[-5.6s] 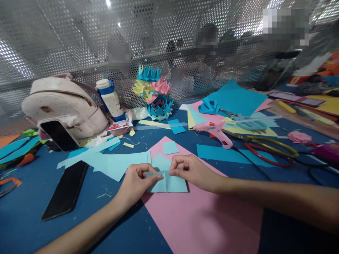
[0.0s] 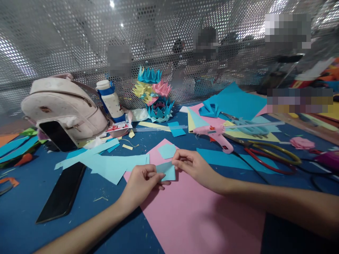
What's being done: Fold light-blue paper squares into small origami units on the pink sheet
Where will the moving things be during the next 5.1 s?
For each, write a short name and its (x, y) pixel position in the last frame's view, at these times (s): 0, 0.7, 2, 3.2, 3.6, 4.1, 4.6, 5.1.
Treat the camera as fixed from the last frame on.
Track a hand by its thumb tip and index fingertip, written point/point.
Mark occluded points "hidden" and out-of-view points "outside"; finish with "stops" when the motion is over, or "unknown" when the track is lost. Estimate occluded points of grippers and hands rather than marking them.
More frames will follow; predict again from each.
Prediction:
small light-blue paper piece: (166, 171) (167, 172) (167, 174) (169, 177) (170, 178) (171, 180) (170, 180) (167, 178)
left hand: (169, 172)/(162, 180) (171, 173)/(158, 180) (171, 174)/(165, 182) (172, 177)/(172, 184) (172, 177)/(171, 186) (173, 178)/(170, 189) (173, 177)/(168, 173) (166, 171)/(155, 174)
right hand: (171, 160)/(176, 167) (167, 169)/(182, 176) (168, 179)/(181, 191) (168, 177)/(178, 190) (169, 170)/(181, 187) (170, 170)/(180, 190) (172, 169)/(184, 190) (174, 171)/(171, 172)

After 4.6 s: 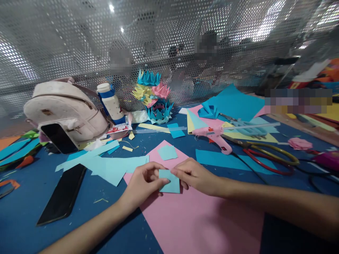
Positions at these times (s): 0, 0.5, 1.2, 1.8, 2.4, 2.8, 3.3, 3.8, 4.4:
small light-blue paper piece: (169, 181) (166, 179) (171, 189) (171, 190) (170, 188) (170, 187) (166, 177) (166, 169) (156, 168)
left hand: (172, 178)/(167, 174) (165, 172)/(155, 175) (167, 181)/(168, 177) (167, 178)/(169, 180) (167, 178)/(165, 180) (168, 177)/(163, 184) (165, 174)/(157, 178) (166, 171)/(162, 172) (162, 166)/(156, 171)
right hand: (171, 170)/(183, 191) (173, 172)/(170, 173) (168, 179)/(175, 184) (169, 181)/(176, 186) (168, 177)/(173, 181) (167, 176)/(175, 180) (167, 169)/(176, 170) (170, 163)/(176, 164) (173, 154)/(180, 158)

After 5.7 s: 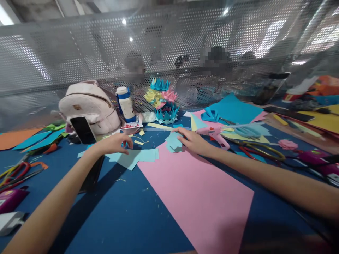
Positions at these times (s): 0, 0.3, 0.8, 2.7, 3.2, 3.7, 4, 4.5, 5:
wide light-blue paper strip: (124, 160) (122, 160) (157, 158) (162, 153) (163, 151) (164, 150) (169, 161) (169, 164) (168, 157)
left hand: (128, 153)/(132, 150) (124, 158)/(126, 156) (155, 137)/(154, 132) unknown
right hand: (178, 137)/(171, 133) (173, 142)/(164, 135) (160, 168)/(152, 161) (172, 165)/(174, 166) (172, 163)/(176, 166) (173, 160)/(179, 164) (175, 157)/(180, 163) (174, 162)/(173, 155) (174, 155)/(174, 149)

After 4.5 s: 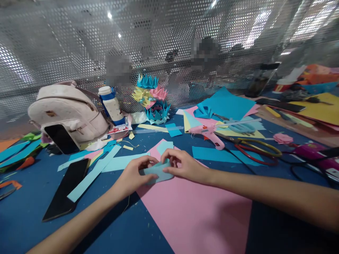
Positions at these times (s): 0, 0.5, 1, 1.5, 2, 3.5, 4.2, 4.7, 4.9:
wide light-blue paper strip: (158, 171) (157, 164) (155, 159) stops
left hand: (157, 175)/(158, 164) (156, 165)/(155, 161) (154, 160)/(153, 161) (154, 158)/(154, 160) (152, 158)/(158, 167) (148, 155)/(159, 172) (150, 156)/(160, 174) (152, 157)/(161, 179) (152, 158)/(163, 177)
right hand: (163, 171)/(163, 162) (163, 162)/(164, 154) (166, 151)/(169, 160) (164, 155)/(167, 160) (164, 156)/(165, 157) (164, 154)/(166, 156) (164, 154)/(166, 155) (164, 154)/(166, 156) (163, 157)/(168, 157)

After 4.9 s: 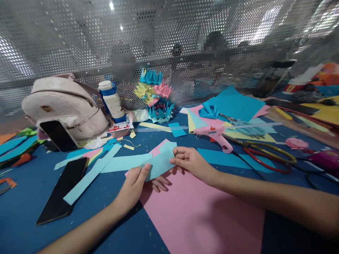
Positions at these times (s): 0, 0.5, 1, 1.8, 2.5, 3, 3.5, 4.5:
wide light-blue paper strip: (158, 164) (159, 165) (162, 167) (159, 164) (158, 162) (161, 166) (164, 169) (165, 169)
left hand: (156, 162)/(168, 184) (155, 162)/(168, 183) (157, 164)/(168, 183) (154, 162)/(167, 184) (152, 160)/(164, 179) (157, 164)/(166, 182) (159, 164)/(166, 184) (159, 170)/(158, 173)
right hand: (168, 160)/(172, 160) (169, 155)/(175, 160) (170, 154)/(176, 161) (168, 157)/(176, 163) (168, 161)/(180, 167) (169, 157)/(176, 170) (172, 153)/(183, 167) (174, 157)/(187, 172)

